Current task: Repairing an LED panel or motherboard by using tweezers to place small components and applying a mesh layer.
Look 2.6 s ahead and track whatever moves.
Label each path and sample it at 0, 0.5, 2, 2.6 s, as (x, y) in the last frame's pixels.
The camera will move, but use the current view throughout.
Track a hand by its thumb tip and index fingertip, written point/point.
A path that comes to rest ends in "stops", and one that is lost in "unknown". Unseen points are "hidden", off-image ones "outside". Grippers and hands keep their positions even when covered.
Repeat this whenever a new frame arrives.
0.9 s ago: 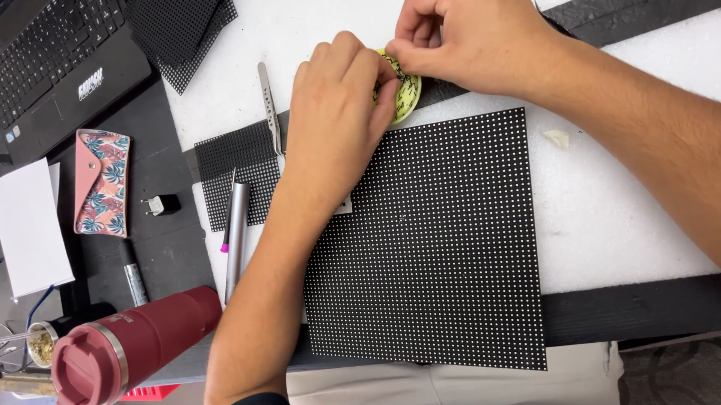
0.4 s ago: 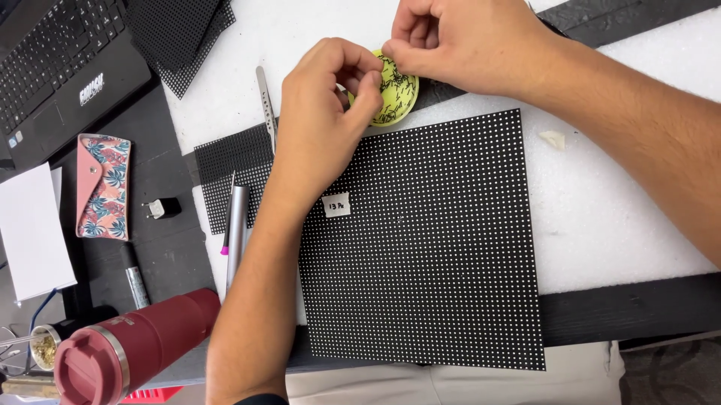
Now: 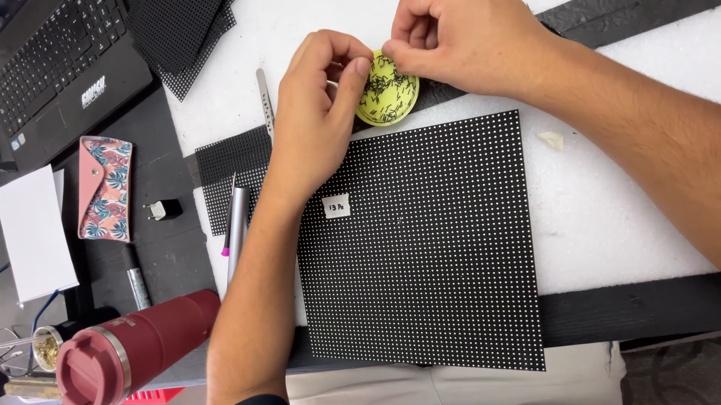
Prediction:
small yellow dish of tiny black components: (386, 88) (392, 82) (400, 80) (401, 82)
left hand: (363, 62)/(368, 64) (401, 96)/(400, 83) (490, 130)/(535, 85) (490, 133)/(538, 88)
right hand: (390, 54)/(402, 57) (397, 49)/(408, 52) (409, 43)/(420, 47) (409, 42)/(420, 49)

